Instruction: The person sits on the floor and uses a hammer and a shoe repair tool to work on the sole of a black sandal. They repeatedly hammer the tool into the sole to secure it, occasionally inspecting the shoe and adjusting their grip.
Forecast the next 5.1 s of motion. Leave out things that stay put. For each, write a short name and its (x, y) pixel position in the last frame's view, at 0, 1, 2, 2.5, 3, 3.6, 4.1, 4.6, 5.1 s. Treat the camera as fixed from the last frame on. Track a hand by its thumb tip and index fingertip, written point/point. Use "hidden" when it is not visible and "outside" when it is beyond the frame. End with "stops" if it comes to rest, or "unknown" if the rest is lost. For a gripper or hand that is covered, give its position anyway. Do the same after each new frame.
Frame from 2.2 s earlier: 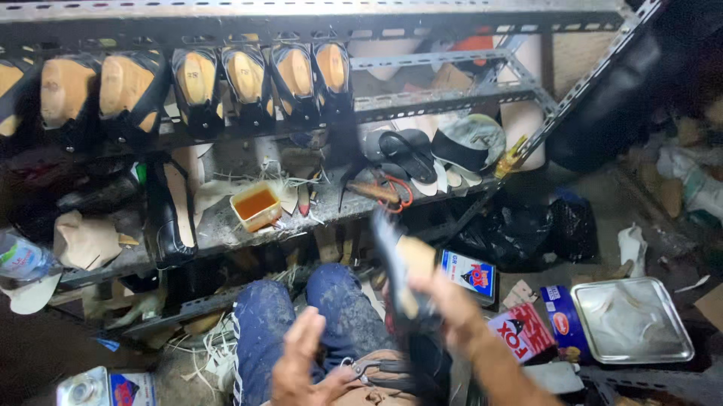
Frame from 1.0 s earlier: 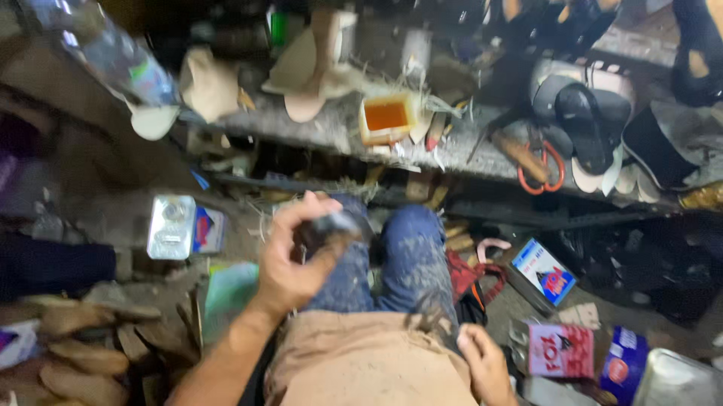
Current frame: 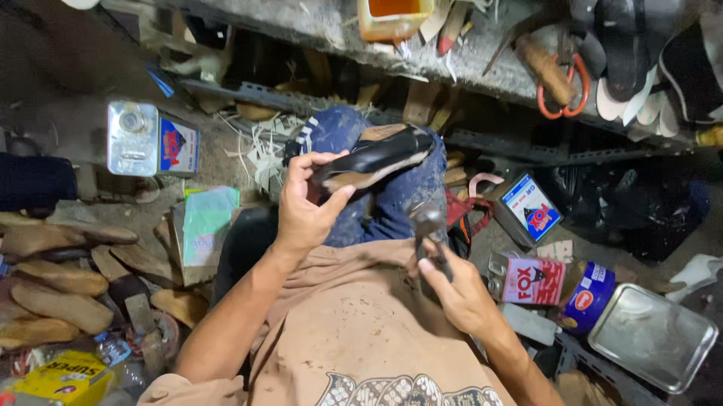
black woven sandal on wooden last: (375, 158) (364, 174) (376, 168) (359, 187) (346, 186) (341, 158) (347, 160) (361, 160) (374, 164)
metal lasting pincers: (429, 237) (443, 243) (404, 227) (367, 251) (369, 246) (371, 218) (377, 224) (376, 223) (393, 206)
left hand: (352, 187)/(327, 164) (303, 155)/(394, 152) (350, 193)/(325, 160) (340, 225)/(341, 194) (335, 221)/(343, 192) (335, 189)/(338, 164) (332, 201)/(341, 172) (344, 184)/(346, 162) (344, 186)/(350, 165)
right hand: (425, 259)/(419, 251) (438, 217)/(431, 225) (400, 249)/(398, 260) (380, 276)/(375, 274) (379, 278)/(384, 278) (385, 245)/(385, 230) (395, 250)/(390, 238) (400, 246)/(392, 231) (413, 229)/(407, 210)

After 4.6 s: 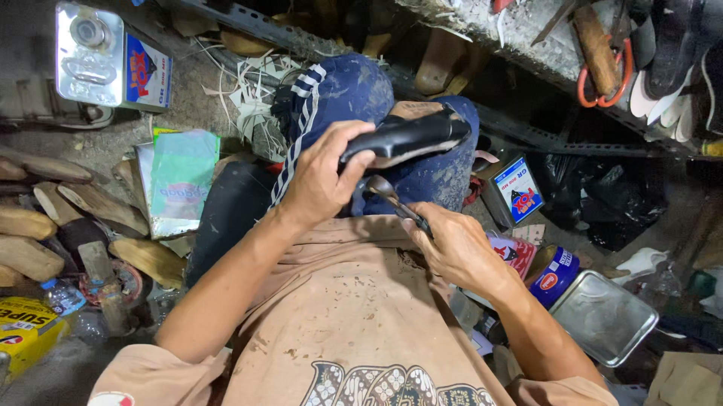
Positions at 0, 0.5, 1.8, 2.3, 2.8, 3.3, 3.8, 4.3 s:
black woven sandal on wooden last: (404, 133) (415, 139) (416, 139) (405, 145) (404, 156) (388, 150) (395, 149) (398, 138)
metal lasting pincers: (398, 203) (411, 185) (401, 189) (422, 258) (427, 262) stops
wooden-handled cobbler's hammer: (595, 47) (595, 47) (595, 47) (595, 47) (612, 28) (470, 168) (436, 172) (499, 182)
left hand: (369, 155)/(373, 130) (371, 158)/(379, 134) (389, 164)/(387, 137) (386, 150)/(381, 129) (377, 165)/(378, 125) (376, 161)/(375, 124) (381, 159)/(375, 124) (403, 159)/(374, 101)
right hand: (416, 229)/(407, 211) (430, 211)/(426, 190) (417, 215)/(415, 203) (447, 250)/(442, 232) (584, 51)/(605, 23) (436, 167)/(435, 153) (413, 162)/(411, 145) (484, 184)/(468, 206)

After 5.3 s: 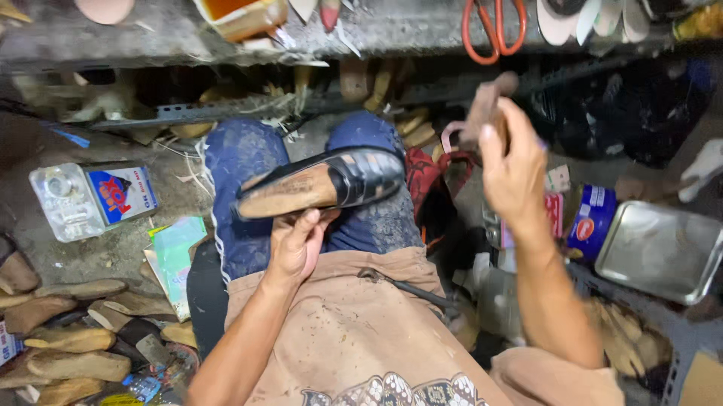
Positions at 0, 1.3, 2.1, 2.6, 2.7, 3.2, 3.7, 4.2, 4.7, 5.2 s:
black woven sandal on wooden last: (322, 184) (276, 193) (254, 218) (276, 221) (283, 221) (299, 227) (252, 208) (267, 207) (276, 205) (295, 215)
metal lasting pincers: (404, 288) (385, 281) (352, 264) (328, 267) (346, 265) (359, 284) (371, 249) (327, 271) (311, 254) (358, 268)
wooden-handled cobbler's hammer: (488, 113) (468, 19) stops
left hand: (313, 217)/(304, 190) (272, 240)/(287, 212) (256, 234)/(260, 190) (257, 251)/(286, 206) (275, 257)/(300, 209) (304, 273)/(323, 227) (230, 229)/(244, 188) (242, 233)/(256, 194) (248, 241)/(263, 201) (290, 261)/(304, 215)
right hand: (488, 124)/(488, 107) (407, 284)/(416, 271) (356, 278)/(359, 278) (360, 269)/(336, 259) (383, 273)/(359, 251) (424, 285)/(409, 272) (381, 277)/(344, 257) (329, 287)/(332, 262) (332, 256)/(326, 256) (424, 261)/(405, 243)

